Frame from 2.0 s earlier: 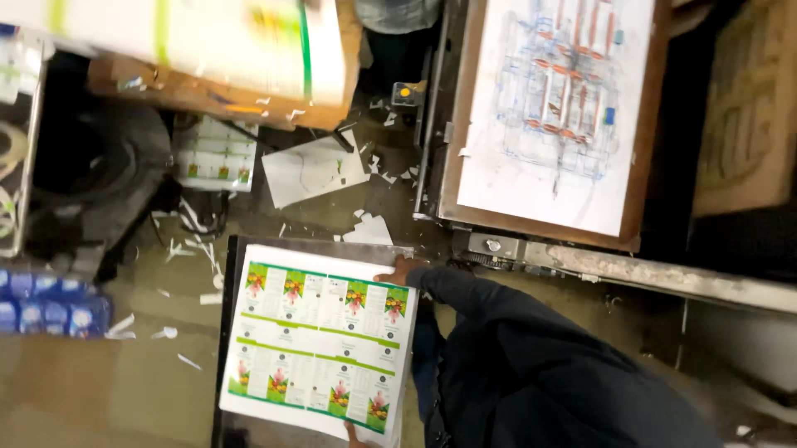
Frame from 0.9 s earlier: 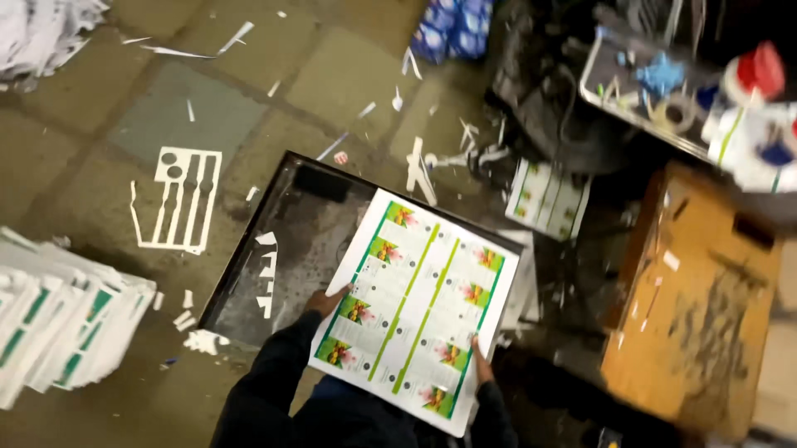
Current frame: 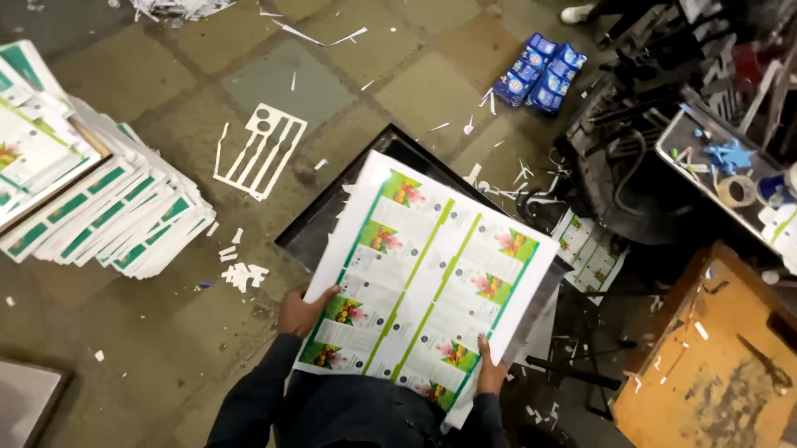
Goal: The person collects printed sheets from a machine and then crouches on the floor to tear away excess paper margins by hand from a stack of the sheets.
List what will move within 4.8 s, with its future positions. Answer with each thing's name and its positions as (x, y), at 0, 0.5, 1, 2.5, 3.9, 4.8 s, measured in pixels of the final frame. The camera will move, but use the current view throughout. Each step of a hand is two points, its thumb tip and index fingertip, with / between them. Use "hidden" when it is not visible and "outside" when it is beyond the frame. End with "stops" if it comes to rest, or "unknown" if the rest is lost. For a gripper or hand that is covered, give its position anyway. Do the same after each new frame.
stack of full printed sheets with green labels: (423, 286) (271, 209) (208, 118) outside outside outside
left hand: (338, 290)/(322, 292) (165, 236)/(160, 252) (103, 120)/(102, 140) outside outside outside
right hand: (484, 340)/(483, 339) (356, 228)/(368, 232) (298, 144)/(310, 164) outside outside outside

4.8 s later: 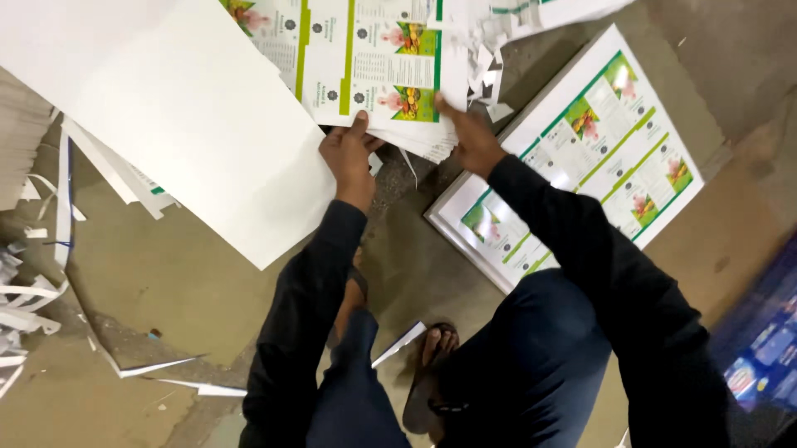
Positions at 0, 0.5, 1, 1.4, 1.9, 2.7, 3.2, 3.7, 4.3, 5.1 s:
stack of die-cut printed sheets with ragged margins: (355, 56) (365, 67) (335, 101) (341, 180) (337, 189) (368, 150) (297, 188) (297, 157) (287, 181) (243, 198)
left hand: (362, 112)/(367, 113) (374, 125)/(375, 129) (322, 144)/(310, 133) (342, 238)/(343, 222) (369, 238)/(374, 223) (247, 177)/(270, 148) (308, 240)/(319, 243) (430, 159)/(436, 95) (439, 192)/(434, 145) (96, 240)/(0, 269)
right hand: (437, 95)/(429, 95) (454, 69)/(449, 75) (410, 126)/(411, 137) (471, 90)/(450, 97) (466, 148)/(464, 115) (571, 176)/(570, 155) (470, 175)/(458, 162) (471, 128)/(460, 120) (513, 162)/(516, 120) (387, 186)/(391, 179)

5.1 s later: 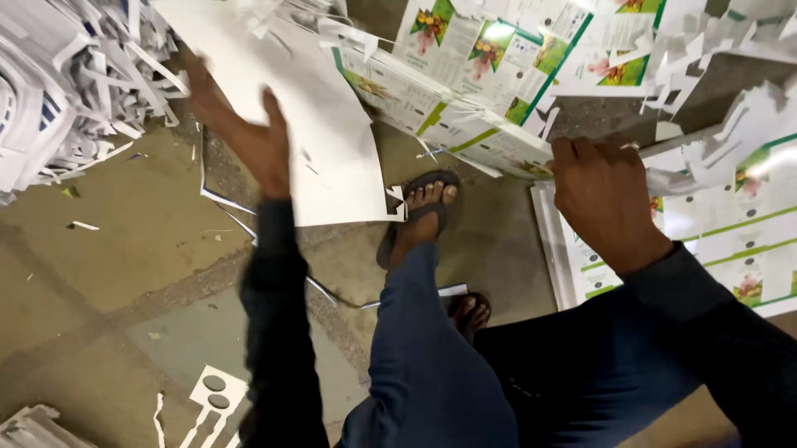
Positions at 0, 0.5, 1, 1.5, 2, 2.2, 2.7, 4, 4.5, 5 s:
stack of die-cut printed sheets with ragged margins: (442, 112) (451, 114) (449, 113) (508, 103) (484, 116) (479, 113) (468, 95) (438, 156) (434, 142) (429, 115)
single die-cut sheet with blank white back: (299, 124) (253, 101) (311, 117) (373, 133) (367, 147) (365, 150) (404, 184) hidden hidden hidden
left hand: (268, 86)/(196, 71) (183, 114)/(164, 120) unknown
right hand: (556, 168)/(564, 162) (555, 164)/(568, 158) (564, 159)/(570, 131) (562, 157)/(579, 136) (564, 151)/(577, 125) (562, 146)/(580, 129) (573, 134)/(588, 113) (629, 221)/(628, 200) (627, 218)/(641, 210) (635, 205)/(643, 198)

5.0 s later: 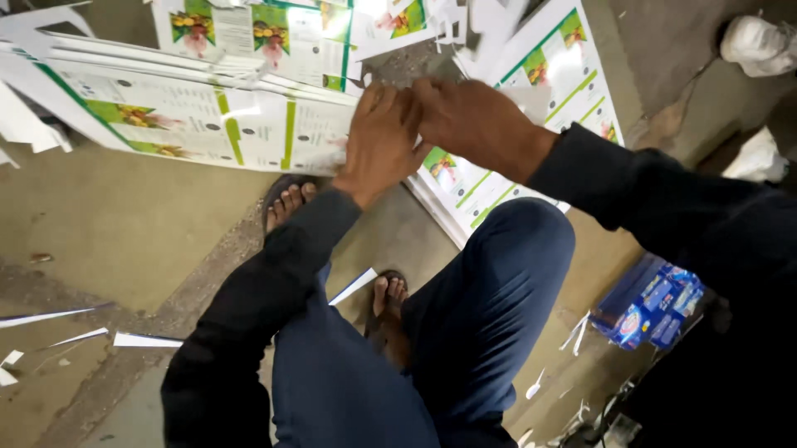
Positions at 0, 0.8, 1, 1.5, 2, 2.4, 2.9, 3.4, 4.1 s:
stack of die-cut printed sheets with ragged margins: (212, 118) (221, 98) (240, 113) (295, 95) (354, 101) (275, 81) (319, 74) (322, 90) (294, 75)
bunch of long white paper margin strips: hidden hidden (465, 65) (518, 105) (570, 158) (693, 262) hidden hidden hidden
left hand: (432, 140)/(421, 99) (428, 147)/(424, 131) (424, 191)/(414, 164) (438, 303)/(418, 263) (462, 334)/(423, 295) (404, 245)/(365, 216) (526, 181)/(497, 151) (490, 165)/(495, 147) (359, 93)/(390, 59)
right hand: (447, 129)/(450, 120) (446, 139)/(460, 134) (441, 175)/(457, 150) (469, 233)/(452, 216) (502, 260)/(491, 261) (610, 253)/(621, 252) (592, 218)/(605, 193) (370, 100)/(388, 57) (381, 133)/(389, 127)

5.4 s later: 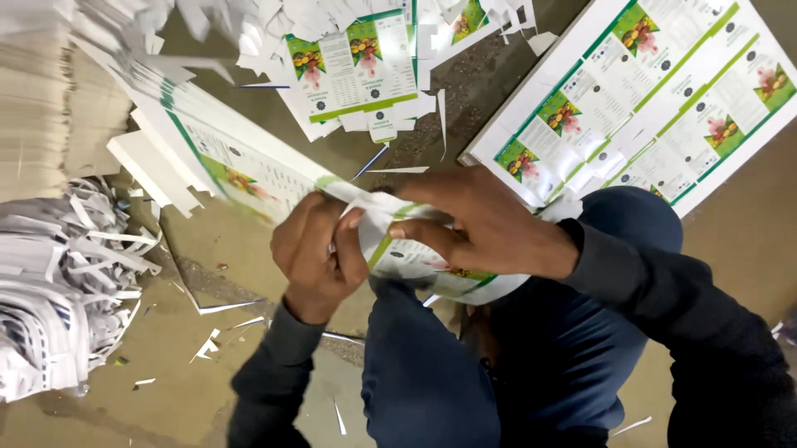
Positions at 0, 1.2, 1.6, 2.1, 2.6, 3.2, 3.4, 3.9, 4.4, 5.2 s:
stack of die-cut printed sheets with ragged margins: (318, 199) (247, 134) (359, 97) (382, 84) (388, 85) (363, 105) (363, 114) (371, 104) (373, 95) (369, 111)
left hand: (349, 203)/(345, 206) (155, 155)/(121, 142) (269, 157)/(256, 148) (257, 174)/(234, 160) (269, 194)/(259, 183) (141, 168)/(195, 192) (140, 184)/(192, 201) (178, 162)/(181, 135) (223, 144)/(203, 126) (226, 130)/(217, 129)
right hand: (397, 233)/(397, 204) (387, 122)/(377, 97) (383, 110)/(368, 73) (317, 145)/(312, 118) (331, 150)/(321, 126) (316, 141)/(320, 119) (320, 140)/(328, 122) (315, 142)/(318, 124) (312, 137)/(313, 117) (306, 135)/(316, 119)

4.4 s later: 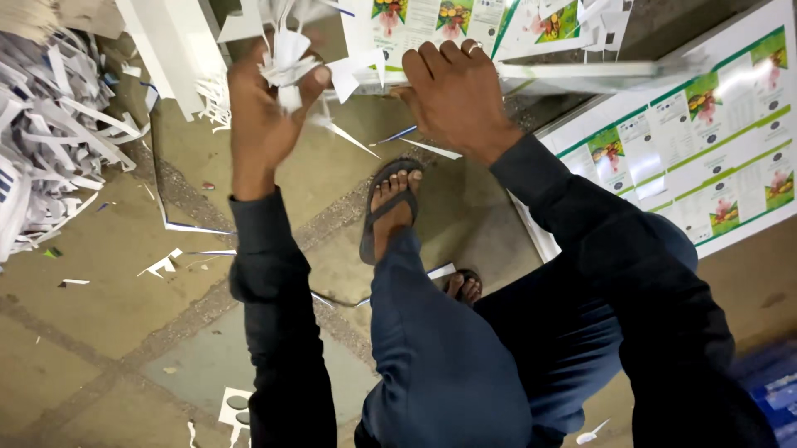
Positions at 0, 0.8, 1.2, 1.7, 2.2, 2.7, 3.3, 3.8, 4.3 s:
stack of die-cut printed sheets with ragged margins: (504, 75) (495, 90) (482, 95) (489, 87) (487, 81) (489, 81) (480, 92) (485, 92) (487, 101)
left hand: (323, 65)/(304, 34) (326, 50)/(310, 44) (229, 65)/(252, 31) (244, 64)/(272, 50) (309, 98)/(274, 76) (312, 93)/(285, 79) (281, 94)/(282, 89) (280, 107)/(287, 90) (256, 119)/(280, 121)
right hand: (405, 93)/(420, 72) (399, 88)/(421, 74) (409, 99)/(428, 93) (402, 92)/(421, 86) (396, 85)/(413, 68) (398, 88)/(414, 74) (398, 91)/(417, 79) (397, 94)/(417, 84) (401, 103)/(415, 91)

